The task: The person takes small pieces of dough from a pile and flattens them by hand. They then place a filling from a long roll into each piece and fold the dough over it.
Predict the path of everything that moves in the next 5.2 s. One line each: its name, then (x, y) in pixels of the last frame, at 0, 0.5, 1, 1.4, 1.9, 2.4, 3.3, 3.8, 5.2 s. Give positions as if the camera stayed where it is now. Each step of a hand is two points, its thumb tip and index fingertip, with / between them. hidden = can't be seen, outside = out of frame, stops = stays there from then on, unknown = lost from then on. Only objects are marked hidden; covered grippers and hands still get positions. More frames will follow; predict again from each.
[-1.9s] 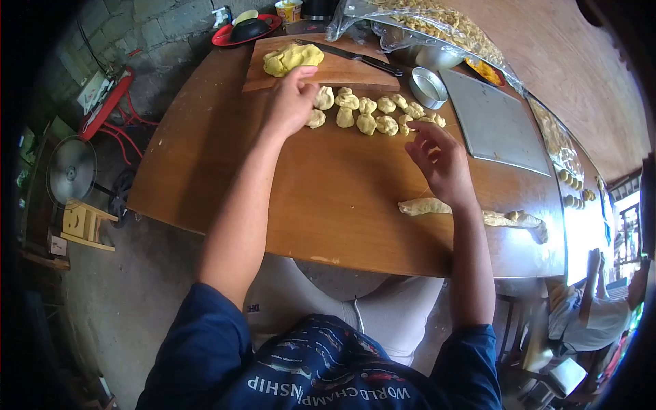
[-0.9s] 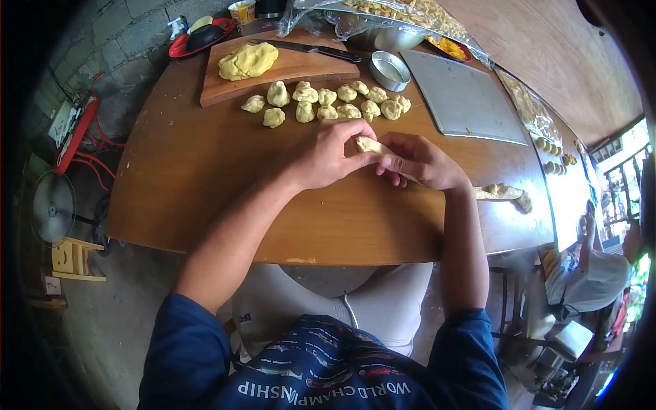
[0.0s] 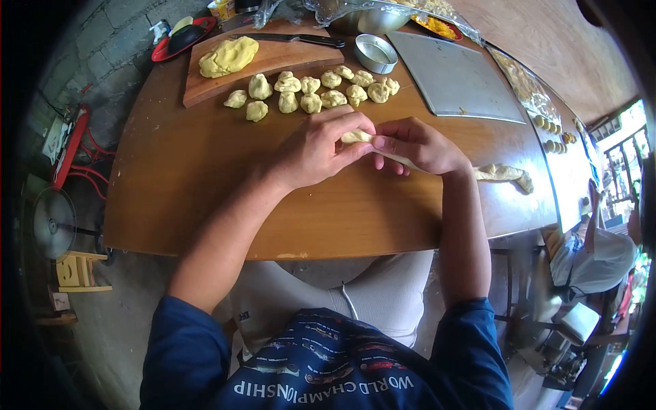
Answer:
long dough roll: (408, 163) (398, 157) (470, 189) (462, 186) (459, 185) (459, 185) (457, 191) (467, 177) (426, 174)
small dough piece: hidden hidden (317, 102) (308, 108) (334, 119) (382, 85) (322, 83) stops
left hand: (370, 146)/(370, 133) (371, 148)/(372, 132) (327, 109)/(331, 102) (299, 102)/(315, 93) (344, 114)/(347, 115) (312, 79)/(317, 71) (369, 185)/(389, 143) (351, 145)/(354, 128) (316, 88)/(345, 96)
right hand: (374, 141)/(372, 155) (367, 135)/(367, 152) (358, 172)/(364, 173) (356, 158)/(365, 159) (341, 143)/(349, 107) (382, 90)/(388, 84) (399, 180)/(404, 170) (355, 136)/(355, 128) (333, 143)/(336, 116)

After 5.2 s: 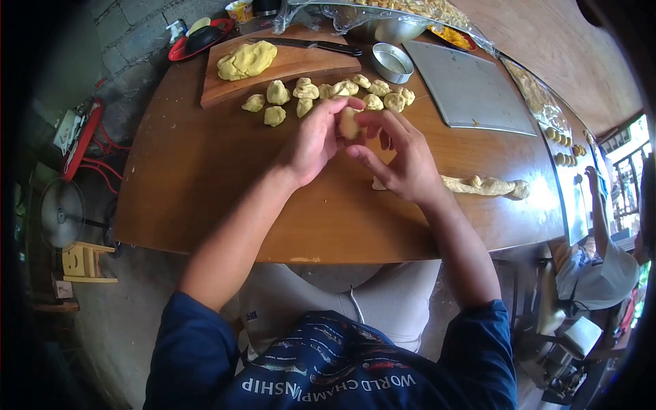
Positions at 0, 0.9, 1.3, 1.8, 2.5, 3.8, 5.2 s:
long dough roll: (456, 184) (456, 184) (456, 184) (390, 163) (402, 153) (471, 189) (453, 196)
small dough piece: (350, 123) (386, 126) (363, 89) stops
small dough piece: hidden hidden hidden hidden hidden (339, 134) (357, 132)
left hand: (336, 98)/(364, 106) (357, 117)/(358, 107) (333, 102)/(334, 95) (368, 156)/(373, 118) (381, 156)/(382, 141) (352, 124)/(365, 124) (363, 124)/(366, 129)
right hand: (351, 152)/(354, 126) (391, 127)/(394, 126) (406, 113)/(409, 98) (396, 174)/(391, 162) (398, 163)/(395, 167) (374, 168)/(372, 158) (381, 153)/(384, 143)

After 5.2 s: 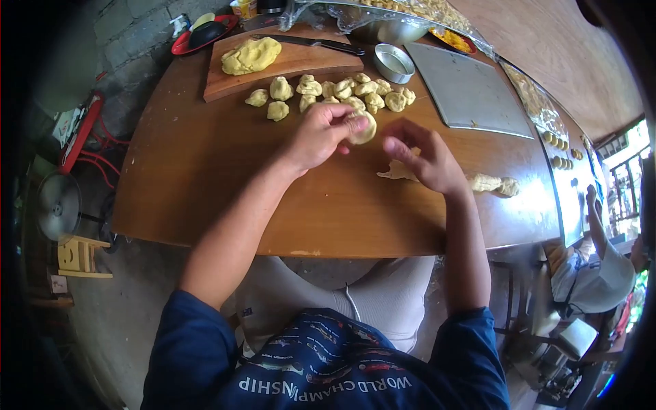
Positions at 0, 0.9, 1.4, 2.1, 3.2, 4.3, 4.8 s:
long dough roll: (474, 182) (474, 182) (474, 182) (474, 182) (414, 150) (403, 163) (407, 161)
small dough piece: (361, 127) (343, 216) (343, 216) (320, 86) stops
left hand: (366, 120)/(368, 126) (337, 217)/(332, 181) (339, 214)/(333, 178) (319, 84)/(315, 72) (407, 158)/(409, 139) (373, 131)/(374, 121) (395, 138)/(395, 133)
right hand: (383, 148)/(385, 139) (351, 221)/(356, 192) (348, 211)/(354, 188) (415, 177)/(414, 159) (402, 147)/(399, 153) (387, 150)/(388, 164) (398, 136)/(390, 152)

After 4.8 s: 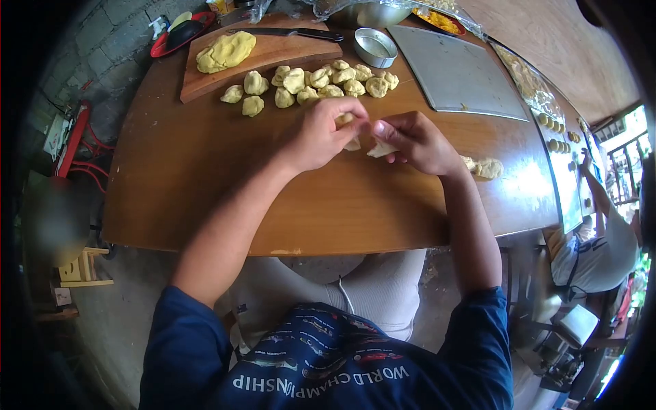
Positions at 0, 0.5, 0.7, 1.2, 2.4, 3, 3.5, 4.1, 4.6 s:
long dough roll: (387, 150) (460, 163) (460, 163) (460, 163) (460, 163) (399, 173) (455, 174) (401, 183) (416, 173)
small dough piece: (350, 131) (361, 115) (377, 112) (371, 108) (253, 81) (266, 93) stops
small dough piece: hidden hidden hidden hidden hidden hidden hidden (342, 100) (355, 98)
left hand: (373, 127)/(373, 121) (353, 104)/(374, 93) (371, 109)/(381, 98) (377, 109)/(382, 108) (246, 77)/(251, 61) (382, 160)/(389, 141) (387, 160)/(391, 153) (337, 108)/(351, 90) (353, 103)/(359, 88)
right hand: (375, 124)/(369, 142) (370, 123)/(378, 109) (390, 106)/(394, 94) (375, 124)/(379, 107) (388, 151)/(386, 134) (384, 155)/(383, 154) (389, 156)/(385, 166) (371, 170)/(369, 147) (364, 108)/(367, 92)

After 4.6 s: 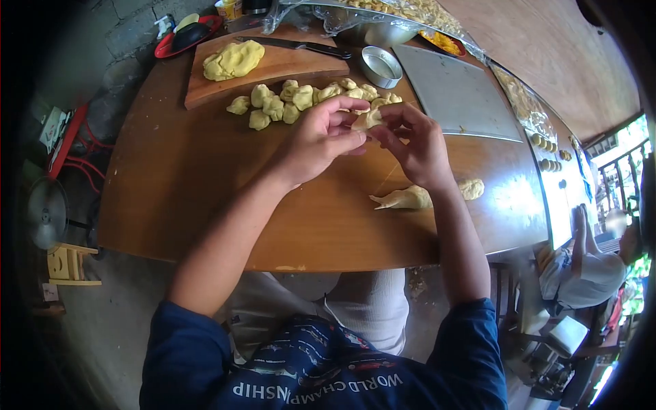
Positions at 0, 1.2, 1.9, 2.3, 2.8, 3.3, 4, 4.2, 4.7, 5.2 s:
long dough roll: (420, 197) (422, 201) (412, 182) (417, 189) (401, 170) (475, 195) stops
small dough piece: (366, 121) (370, 187) (359, 196) (359, 196) (359, 196) (359, 191) (365, 148) (369, 144) (354, 138) (365, 151)
left hand: (367, 128)/(371, 112) (395, 206)/(378, 183) (386, 169)/(380, 171) (376, 162)/(370, 161) (371, 147)/(369, 149) (365, 201)/(378, 183) (372, 145)/(374, 143) (365, 130)/(365, 123) (365, 136)/(368, 128) (363, 138)/(372, 150)
right hand: (374, 132)/(377, 116) (392, 204)/(388, 181) (384, 184)/(390, 163) (385, 173)/(391, 166) (381, 162)/(382, 152) (385, 155)/(387, 150) (372, 159)/(375, 140) (379, 159)/(381, 141) (372, 162)/(373, 136) (374, 153)/(373, 141)

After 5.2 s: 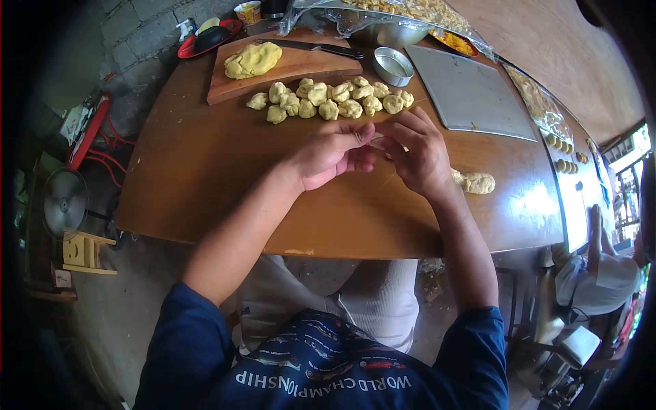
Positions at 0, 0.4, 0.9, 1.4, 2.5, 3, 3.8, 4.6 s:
long dough roll: (459, 179) (459, 179) (419, 153) (399, 142) (405, 150) (425, 192) (422, 204) (424, 199)
small dough piece: (373, 141) (292, 77) (295, 79) (295, 79) (295, 79) (295, 79) (295, 79) hidden
small dough piece: hidden hidden hidden hidden (369, 130) (355, 101) (367, 117) (332, 74)
left hand: (370, 127)/(380, 139) (290, 85)/(295, 66) (390, 151)/(407, 113) (390, 151)/(392, 139) (388, 145)/(392, 138) (358, 106)/(372, 96) (365, 129)/(370, 106) (321, 80)/(320, 71)
right hand: (380, 141)/(380, 130) (403, 122)/(403, 112) (405, 168)/(404, 150) (390, 150)/(387, 157) (394, 144)/(387, 161) (405, 183)/(420, 160) (376, 118)/(375, 114) (411, 206)/(408, 177)

